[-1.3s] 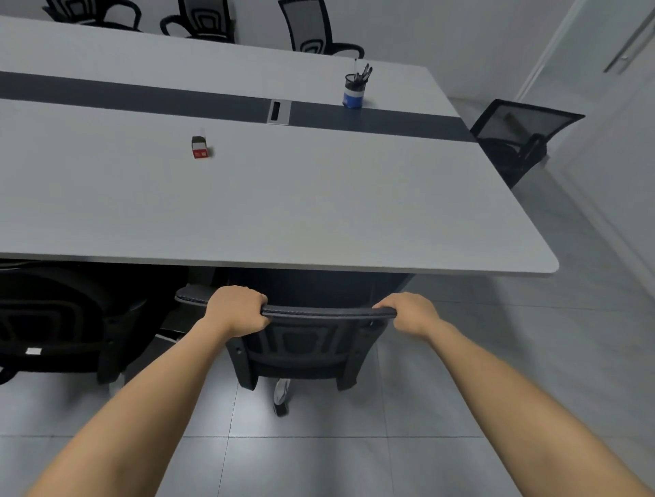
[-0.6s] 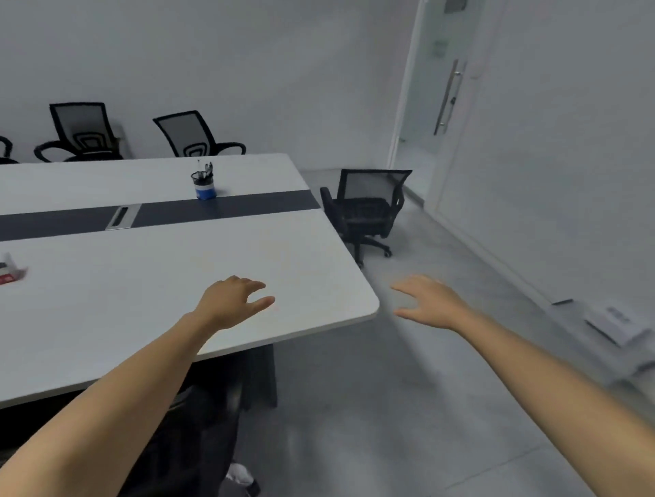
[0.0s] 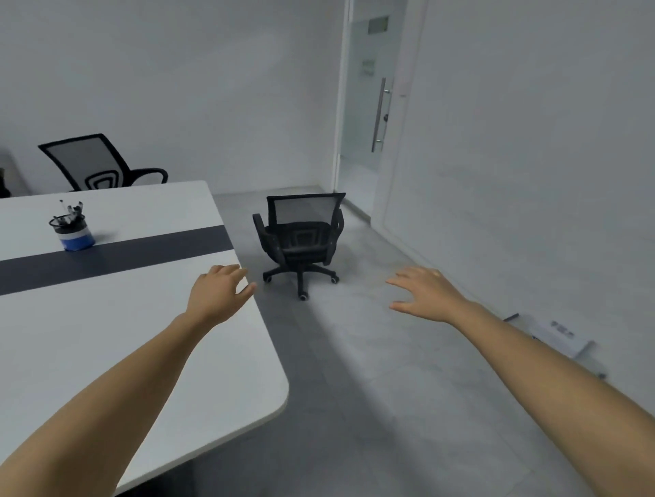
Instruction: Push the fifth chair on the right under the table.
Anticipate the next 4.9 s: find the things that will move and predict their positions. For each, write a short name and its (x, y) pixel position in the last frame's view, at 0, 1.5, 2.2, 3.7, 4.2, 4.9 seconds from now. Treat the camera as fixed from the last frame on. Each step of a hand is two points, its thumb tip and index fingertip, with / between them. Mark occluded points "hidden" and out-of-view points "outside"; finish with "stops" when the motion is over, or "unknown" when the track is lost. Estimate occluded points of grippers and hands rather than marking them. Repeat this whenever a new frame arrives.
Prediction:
black mesh office chair with black base: (301, 239) (301, 239) (305, 218) (325, 241) (302, 242) (292, 232)
left hand: (253, 282)/(245, 269) (295, 200)/(288, 193) (282, 202)/(278, 199) (367, 234)/(364, 242) (333, 244)/(323, 248) (322, 226)/(305, 246)
right hand: (387, 303)/(384, 277) (352, 199)/(348, 193) (333, 200)/(328, 199) (341, 206)/(336, 214) (315, 212)/(311, 222) (303, 216)/(292, 220)

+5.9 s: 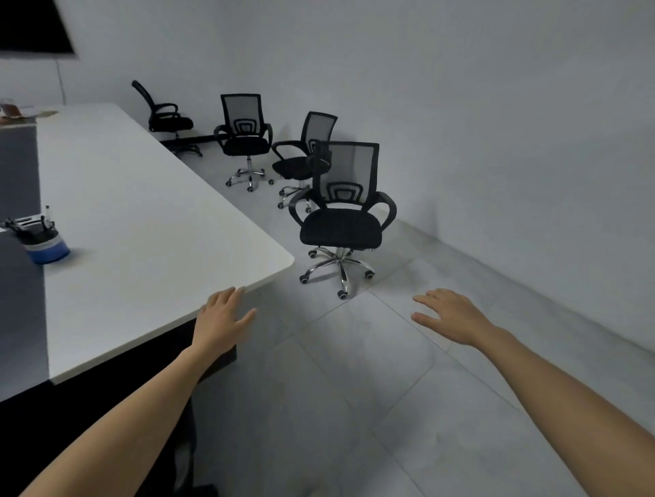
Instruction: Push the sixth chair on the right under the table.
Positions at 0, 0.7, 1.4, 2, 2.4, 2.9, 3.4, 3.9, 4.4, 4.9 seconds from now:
black mesh office chair with chrome base: (342, 210) (342, 210) (342, 210) (342, 210) (342, 210) (345, 200) (360, 196) (373, 196) (371, 199) (355, 195)
left hand: (253, 307)/(241, 284) (328, 211)/(318, 201) (363, 171)/(350, 168) (348, 155)/(337, 155) (338, 158)/(328, 159) (349, 159)/(340, 162) (381, 165)/(372, 169) (414, 161)/(403, 172) (414, 172)/(404, 177) (391, 169)/(382, 173)
right hand: (408, 313)/(413, 296) (436, 213)/(441, 210) (442, 169)/(440, 167) (404, 145)/(401, 144) (383, 145)/(379, 143) (365, 145)/(366, 148) (387, 151)/(386, 155) (405, 157)/(408, 158) (390, 155)/(385, 158) (369, 157)/(364, 161)

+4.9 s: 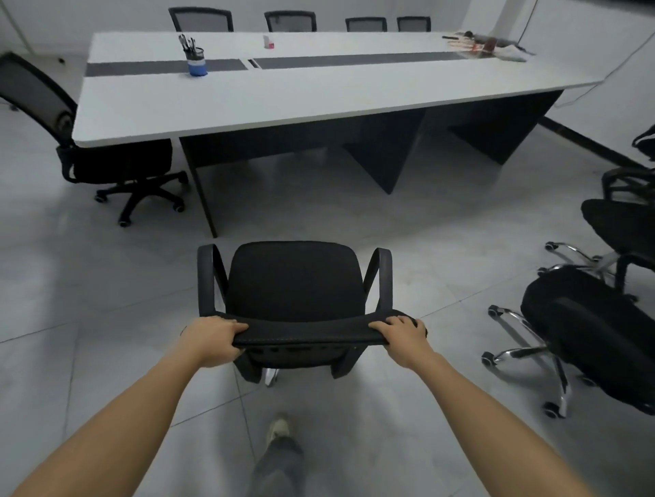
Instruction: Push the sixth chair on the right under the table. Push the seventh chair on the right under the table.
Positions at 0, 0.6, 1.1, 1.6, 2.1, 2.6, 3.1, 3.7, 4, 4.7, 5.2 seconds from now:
black mesh office chair with chrome base: (297, 310) (299, 239) (287, 203) (272, 193) (281, 185) (280, 178) (279, 176) (303, 172) stops
left hand: (243, 342)/(252, 322) (261, 219)/(264, 211) (269, 170)/(268, 166) (262, 156)/(261, 152) (260, 153)/(265, 149) (256, 138)/(260, 136) (258, 138)/(262, 134) (329, 122)/(332, 106) (390, 139)/(397, 123) (577, 232)/(582, 220) outside
right hand: (386, 336)/(370, 321) (358, 221)/(347, 216) (347, 165)/(334, 164) (332, 150)/(320, 149) (333, 148)/(323, 147) (329, 134)/(315, 135) (329, 136)/(322, 124) (426, 159)/(435, 143) (520, 189)/(535, 169) outside outside

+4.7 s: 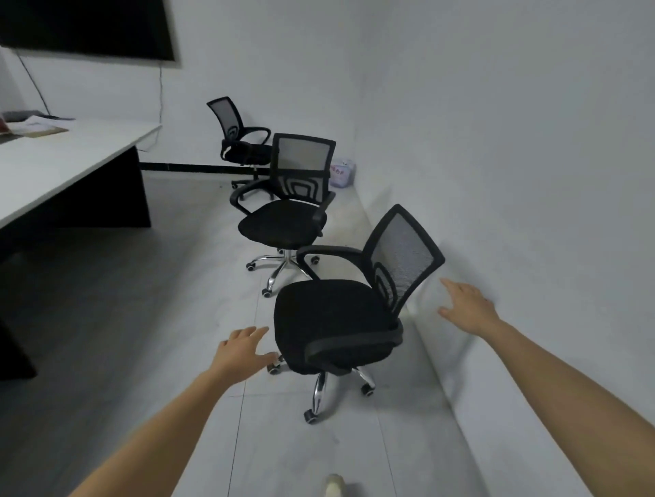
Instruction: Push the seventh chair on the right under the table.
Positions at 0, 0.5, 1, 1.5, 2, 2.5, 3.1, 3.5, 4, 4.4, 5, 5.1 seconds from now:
black mesh office chair with chrome base: (348, 307) (348, 307) (353, 307) (351, 307) (350, 318) (326, 326) (269, 329) (194, 332) (116, 336) (16, 335) outside outside
left hand: (278, 348)/(267, 321) (340, 269)/(325, 263) (370, 255)/(353, 255) (431, 271)/(412, 278) (373, 301)/(384, 292) (359, 315)/(362, 298) (293, 313)/(284, 307) (191, 324)/(192, 324) (85, 336)/(86, 337) outside outside outside
right hand: (437, 307)/(443, 277) (439, 246)/(445, 229) (425, 231)/(422, 237) (422, 260)/(431, 268) (428, 277)/(415, 277) (394, 260)/(383, 267) (317, 257)/(306, 267) (241, 262)/(229, 272) (152, 261)/(136, 273) (61, 266)/(40, 279) outside outside

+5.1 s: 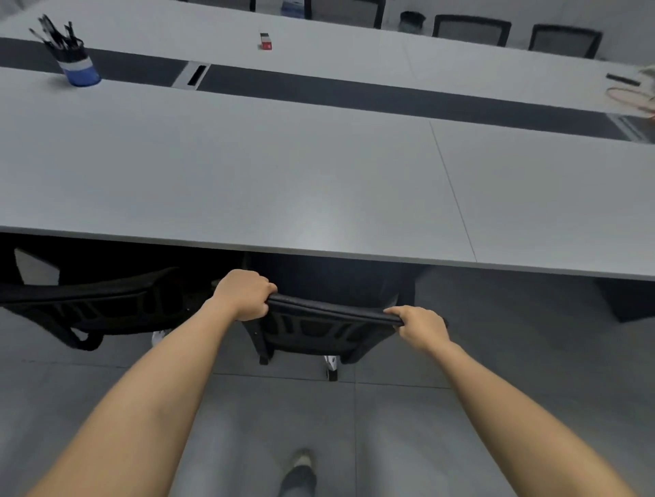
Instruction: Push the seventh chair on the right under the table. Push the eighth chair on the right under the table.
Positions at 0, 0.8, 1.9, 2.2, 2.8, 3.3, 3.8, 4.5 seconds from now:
black mesh office chair with chrome base: (322, 316) (340, 313) stops
left hand: (263, 300)/(270, 297) (304, 297)/(309, 269) outside outside outside outside unknown
right hand: (403, 321)/(384, 305) (513, 370)/(513, 331) unknown

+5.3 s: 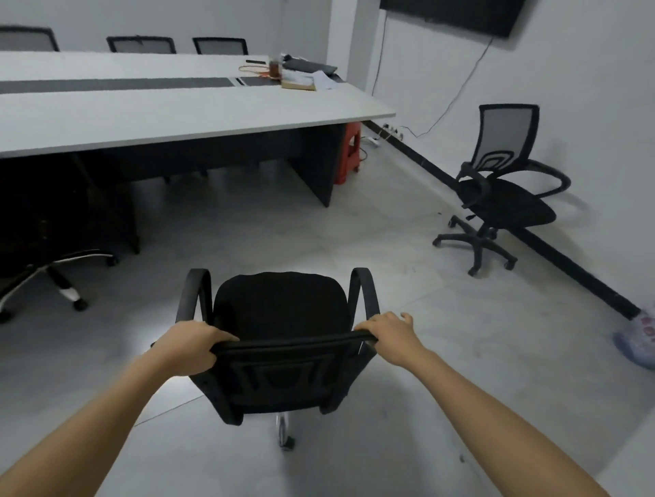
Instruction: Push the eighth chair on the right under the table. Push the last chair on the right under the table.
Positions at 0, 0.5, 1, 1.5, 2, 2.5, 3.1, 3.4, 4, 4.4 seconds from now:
black mesh office chair with chrome base: (281, 343) (248, 321) (201, 273) (179, 235) (161, 199) (153, 191) (153, 168) (156, 160) (167, 148) (167, 148)
left hand: (211, 343)/(245, 334) (172, 302)/(188, 297) (116, 238)/(126, 240) (96, 199)/(101, 202) (81, 168)/(87, 171) (73, 159)/(85, 163) (99, 139)/(109, 143) (107, 131)/(117, 135) (136, 121)/(141, 116) (249, 112)/(255, 107)
right hand: (370, 333)/(352, 325) (319, 287)/(299, 284) (247, 229)/(240, 234) (215, 197)/(208, 198) (185, 165)/(179, 167) (176, 168)/(175, 169) (188, 136)/(190, 136) (193, 127)/(193, 125) (221, 133)/(223, 123) (319, 134)/(327, 121)

